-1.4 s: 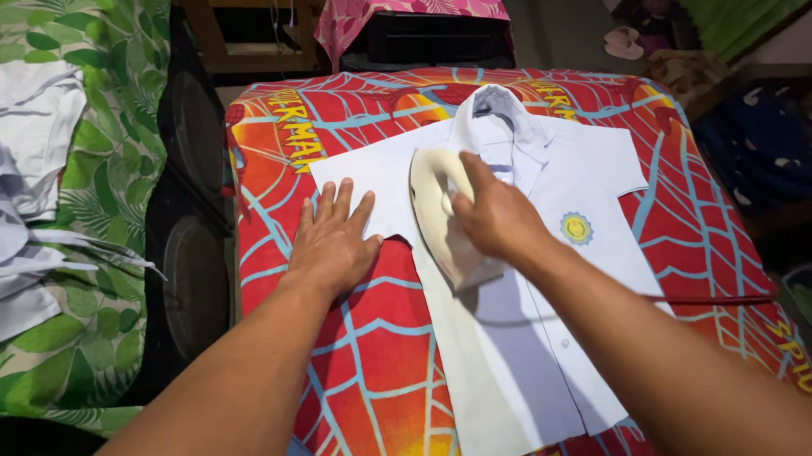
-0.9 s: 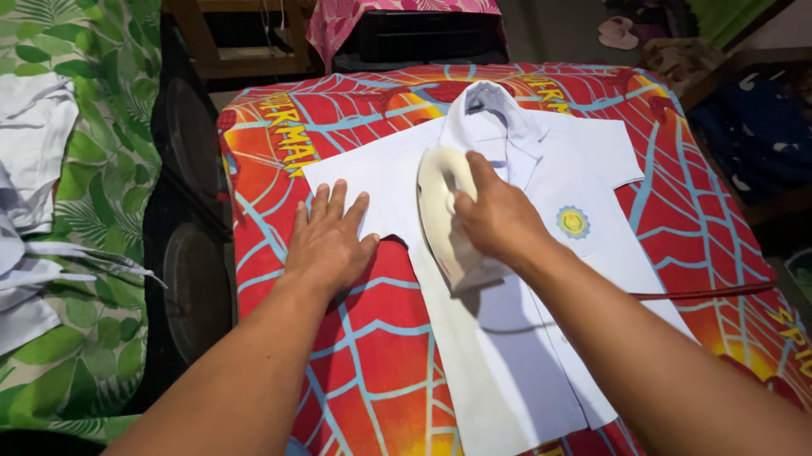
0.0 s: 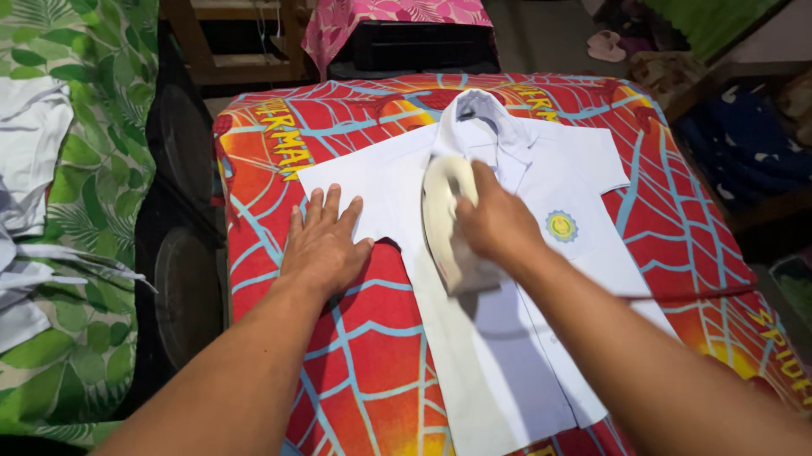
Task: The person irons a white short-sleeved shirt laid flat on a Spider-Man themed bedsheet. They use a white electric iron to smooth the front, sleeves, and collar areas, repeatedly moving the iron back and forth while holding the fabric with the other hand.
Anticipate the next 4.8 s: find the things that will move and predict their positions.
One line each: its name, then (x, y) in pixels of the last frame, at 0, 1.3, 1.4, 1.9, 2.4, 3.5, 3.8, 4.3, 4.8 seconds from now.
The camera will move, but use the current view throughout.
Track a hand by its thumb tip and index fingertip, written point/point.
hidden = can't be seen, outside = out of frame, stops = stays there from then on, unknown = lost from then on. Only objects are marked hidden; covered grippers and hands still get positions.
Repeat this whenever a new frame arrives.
white electric iron: (453, 224) (471, 228) (472, 235) (458, 257) (466, 282) (435, 193) (480, 322) (493, 336) (510, 348)
left hand: (371, 242)/(356, 197) (369, 243)/(354, 198) (370, 243)/(355, 199) (372, 244)/(356, 198) (373, 242)/(357, 197) (384, 223)/(365, 177) (382, 227)/(362, 182) (423, 281)/(412, 236) (449, 342)/(442, 294)
right hand: (461, 201)/(478, 160) (480, 206)/(507, 167) (480, 211)/(502, 173) (465, 238)/(474, 192) (479, 270)/(477, 216) (432, 170)/(441, 124) (492, 314)/(496, 257) (505, 326)/(514, 267) (515, 329)/(525, 272)

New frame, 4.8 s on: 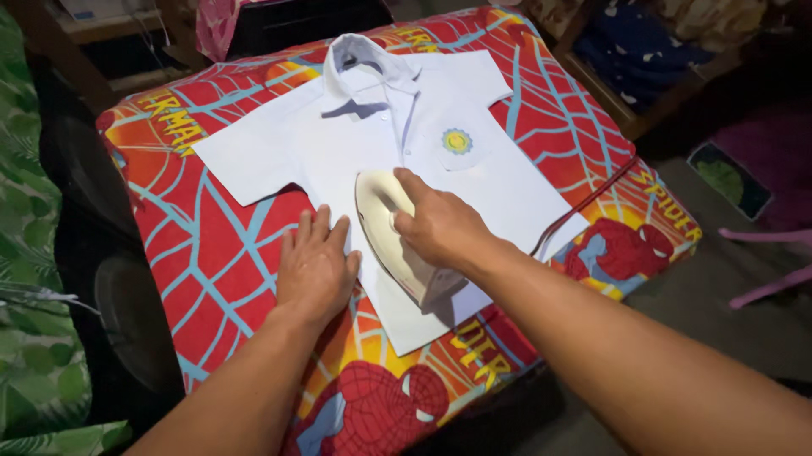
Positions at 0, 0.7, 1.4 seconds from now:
white electric iron: (401, 237) (411, 307) (425, 351)
left hand: (357, 254)/(343, 214) (338, 293)/(321, 256) (326, 298)/(319, 260)
right hand: (398, 216)/(402, 168) (416, 300)/(403, 243) (428, 349)/(405, 290)

